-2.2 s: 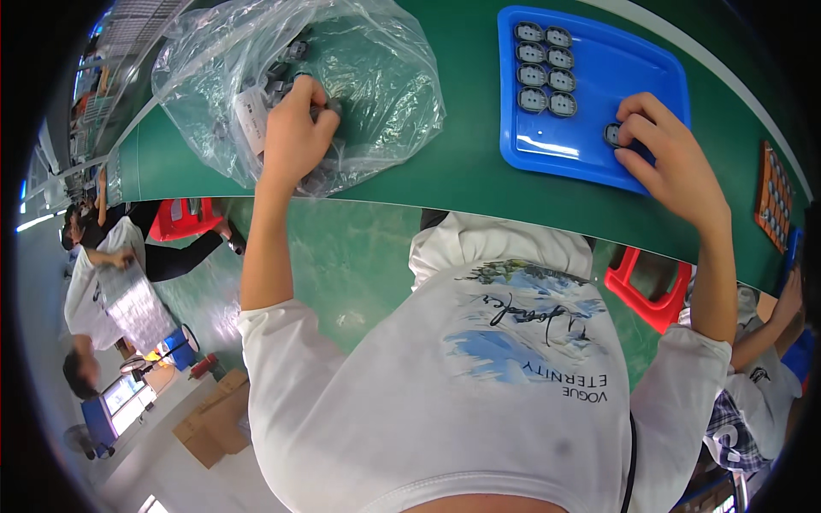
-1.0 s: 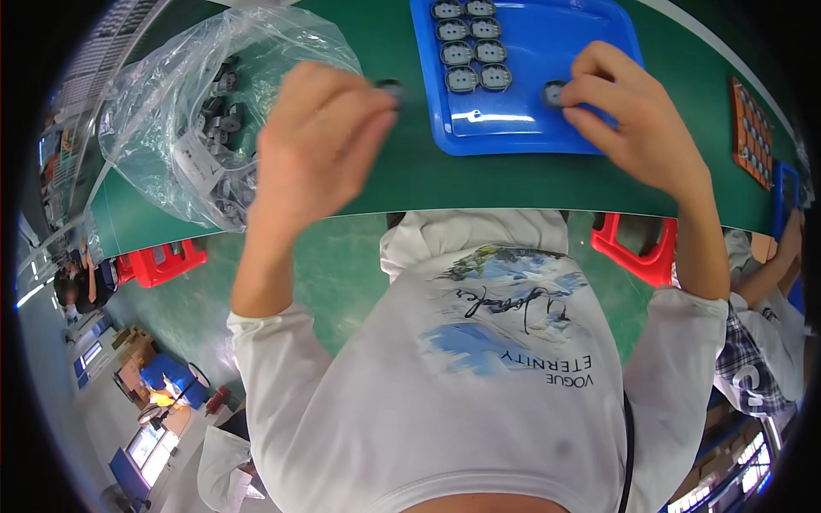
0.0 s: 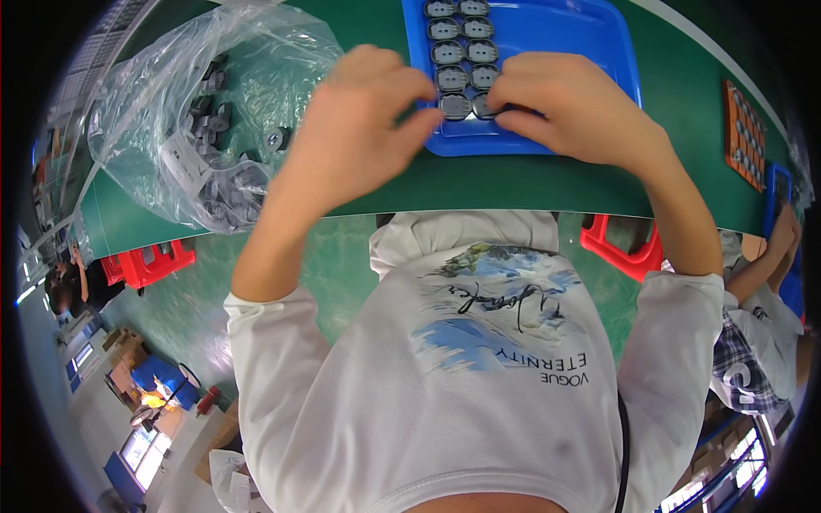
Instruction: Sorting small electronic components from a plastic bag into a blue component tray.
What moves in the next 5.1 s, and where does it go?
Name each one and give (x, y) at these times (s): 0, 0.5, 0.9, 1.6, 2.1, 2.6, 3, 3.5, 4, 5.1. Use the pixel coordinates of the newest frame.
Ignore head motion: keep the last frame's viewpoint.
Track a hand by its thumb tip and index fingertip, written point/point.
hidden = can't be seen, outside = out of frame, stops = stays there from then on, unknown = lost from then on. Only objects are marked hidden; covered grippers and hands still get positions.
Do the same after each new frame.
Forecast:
small gray component: hidden hidden hidden (606, 85) (590, 76) (567, 67) (546, 60) (533, 36) (484, 25) hidden
small gray component: hidden hidden hidden (292, 106) (291, 92) (288, 94) (299, 95) (528, 16) (519, 15) (507, 10)
left hand: (423, 117)/(420, 103) (273, 151)/(265, 125) (274, 160)/(261, 142) (296, 128)/(297, 92) (267, 119)/(279, 102) (292, 105)/(289, 87) (290, 112)/(288, 98) (518, 26)/(507, 19) (508, 21)/(496, 19) outside
right hand: (511, 119)/(506, 106) (491, 108)/(483, 86) (293, 137)/(283, 128) (598, 94)/(597, 78) (583, 88)/(590, 71) (584, 86)/(581, 71) (573, 73)/(572, 61) (581, 46)/(578, 35) (548, 27)/(549, 22) (538, 25)/(541, 17)

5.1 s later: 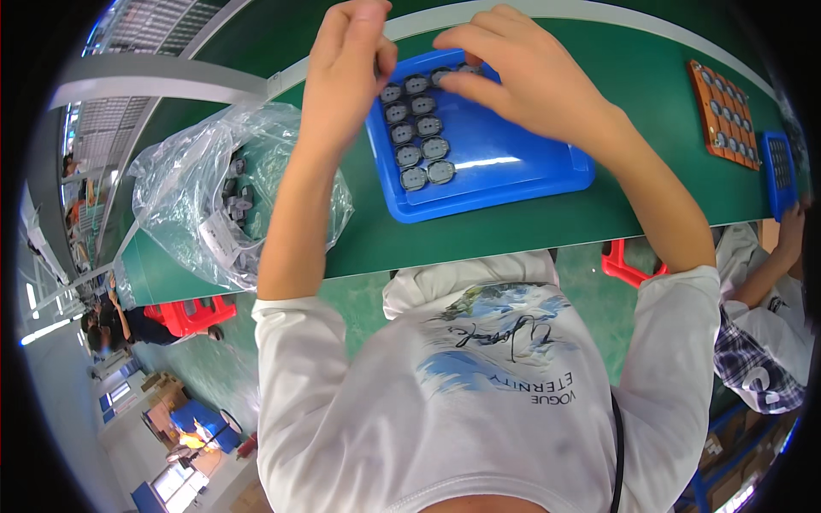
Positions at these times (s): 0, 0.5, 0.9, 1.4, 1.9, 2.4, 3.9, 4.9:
clear plastic bag of components: (228, 195) (228, 195) (245, 189) (249, 207) (267, 226) stops
small gray component: hidden (506, 69) (590, 100) (567, 123) (552, 120) (596, 172) (588, 108) (578, 106)
small gray component: hidden hidden hidden hidden (263, 181) (468, 291) (597, 128) (585, 129)
left hand: (372, 17)/(393, 19) (309, 154)/(310, 141) (262, 135)/(241, 135) (288, 173)/(286, 159) (263, 184)/(269, 164) (463, 252)/(457, 230) (571, 128)/(570, 123) (557, 123)/(557, 110)
right hand: (463, 87)/(468, 77) (511, 74)/(492, 57) (598, 94)/(587, 80) (578, 116)/(574, 103) (560, 118)/(558, 99) (604, 179)/(610, 161) (614, 120)/(605, 109) (598, 117)/(596, 108)

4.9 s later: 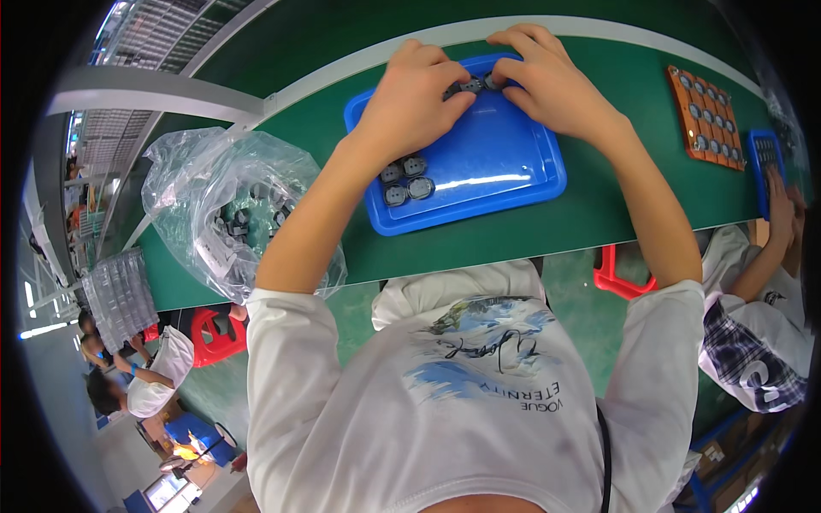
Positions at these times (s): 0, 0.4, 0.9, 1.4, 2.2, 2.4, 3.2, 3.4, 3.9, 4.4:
clear plastic bag of components: (237, 212) (237, 212) (237, 212) (276, 168) (268, 189) (271, 190) (237, 201) stops
small gray component: (494, 81) (480, 86) hidden hidden hidden (478, 72) stops
small gray component: (471, 86) (451, 78) stops
small gray component: hidden hidden hidden hidden hidden hidden (639, 94) (636, 103) (626, 127) (618, 127)
left hand: (460, 93)/(459, 82) (263, 241)/(255, 231) (272, 203)/(246, 193) (203, 183)/(203, 188) (199, 256)/(192, 252) (203, 252)/(195, 251) (333, 177)/(332, 169) (325, 189)/(320, 174) (325, 179)/(317, 165) (314, 202)/(296, 199)
right hand: (511, 85)/(506, 78) (516, 80)/(507, 64) (276, 209)/(260, 187) (282, 183)/(265, 162) (271, 188)/(265, 168) (222, 205)/(240, 200) (622, 53)/(600, 42) (617, 93)/(612, 75) (648, 77)/(635, 72) (615, 139)/(615, 123)

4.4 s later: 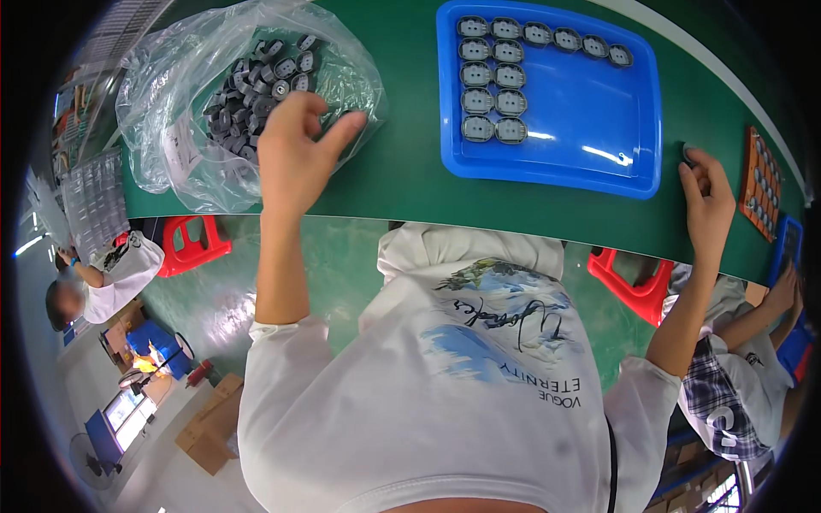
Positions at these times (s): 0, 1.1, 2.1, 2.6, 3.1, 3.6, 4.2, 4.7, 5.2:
small gray component: (689, 155) (686, 141) (573, 65) (567, 52) stops
small gray component: hidden (582, 90) (544, 51) (546, 50) (539, 50) stops
small gray component: hidden hidden hidden hidden (686, 126) (675, 146) (670, 107) (613, 80) (608, 77)
small gray component: hidden hidden hidden hidden hidden (311, 97) (529, 77) (608, 88) (607, 68)
left hand: (347, 117)/(323, 109) (557, 103)/(567, 100) (532, 60)/(533, 55) (531, 59)/(535, 51) (284, 78)/(276, 67) (316, 111)/(309, 98) (488, 92)/(491, 78) (586, 94)/(588, 86) (586, 73)/(587, 66)
right hand: (685, 166)/(690, 152) (683, 138)/(691, 144) (582, 81)/(579, 69) (582, 70)/(575, 56) (679, 117)/(685, 103) (678, 163)/(682, 128) (673, 125)/(681, 113) (632, 97)/(638, 87) (633, 89)/(630, 71)

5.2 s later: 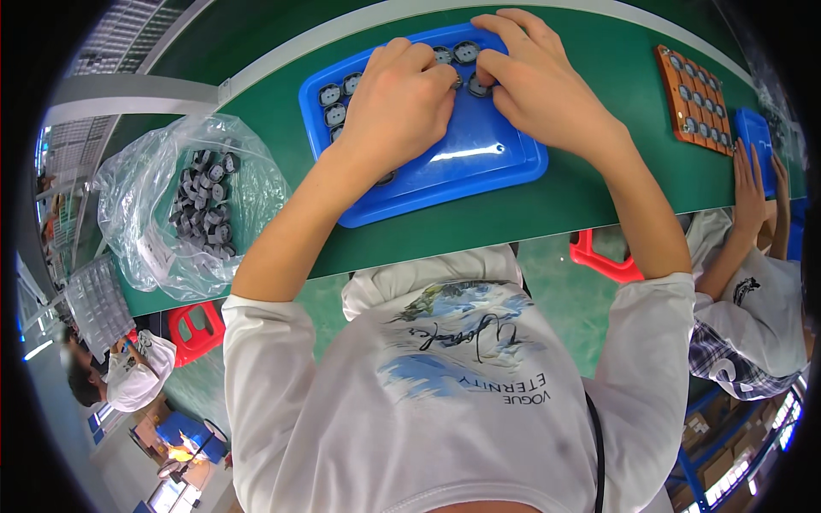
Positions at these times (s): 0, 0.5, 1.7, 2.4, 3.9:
small gray component: (478, 83) (470, 73) hidden hidden (456, 74)
small gray component: (455, 81) (455, 78) hidden (424, 84) (424, 84)
small gray component: hidden hidden hidden (313, 43) (582, 98)
left hand: (449, 92)/(447, 85) (445, 86)/(444, 82) (240, 170)/(225, 154) (235, 183)/(227, 174) (244, 187)/(241, 177)
right hand: (499, 84)/(490, 68) (489, 80)/(480, 67) (259, 154)/(248, 143) (341, 36)/(313, 26) (594, 104)/(585, 108)

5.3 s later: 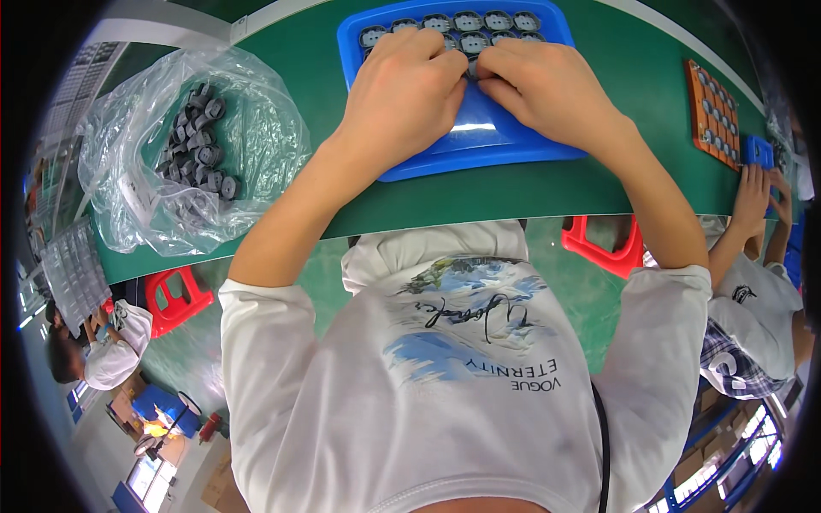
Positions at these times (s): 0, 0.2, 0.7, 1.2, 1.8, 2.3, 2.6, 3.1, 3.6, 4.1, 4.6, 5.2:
small gray component: (463, 73) (466, 70) (441, 67) (441, 67) (441, 67) (441, 67) (441, 67) (441, 67) (441, 67) (441, 67) hidden hidden
small gray component: hidden hidden (648, 79) (628, 99) (620, 100) (608, 95) (605, 105) (614, 103) (524, 92) (483, 93) hidden hidden
small gray component: hidden hidden hidden hidden (265, 174) (256, 164) (236, 161) (462, 108) (449, 94) (452, 97) hidden hidden
small gray component: hidden hidden hidden hidden (263, 112) (263, 112) (263, 112) (263, 112) (263, 112) (263, 112) (263, 112) (301, 73)
left hand: (456, 81)/(451, 75) (459, 78)/(455, 72) (229, 166)/(220, 143) (257, 136)/(255, 121) (263, 179)/(261, 156) (255, 176)/(249, 160) (235, 169)/(230, 159) (449, 122)/(454, 109) (441, 110)/(443, 99) (439, 110)/(439, 93) (214, 122)/(205, 112) (279, 137)/(272, 130)
right hand: (488, 84)/(491, 75) (489, 79)/(494, 71) (635, 79)/(633, 57) (624, 101)/(626, 80) (618, 107)/(618, 89) (612, 109)/(618, 95) (609, 111)/(615, 97) (620, 108)/(621, 94) (545, 110)/(545, 95) (499, 108)/(496, 97) (362, 135)/(343, 112) (331, 69)/(299, 60)

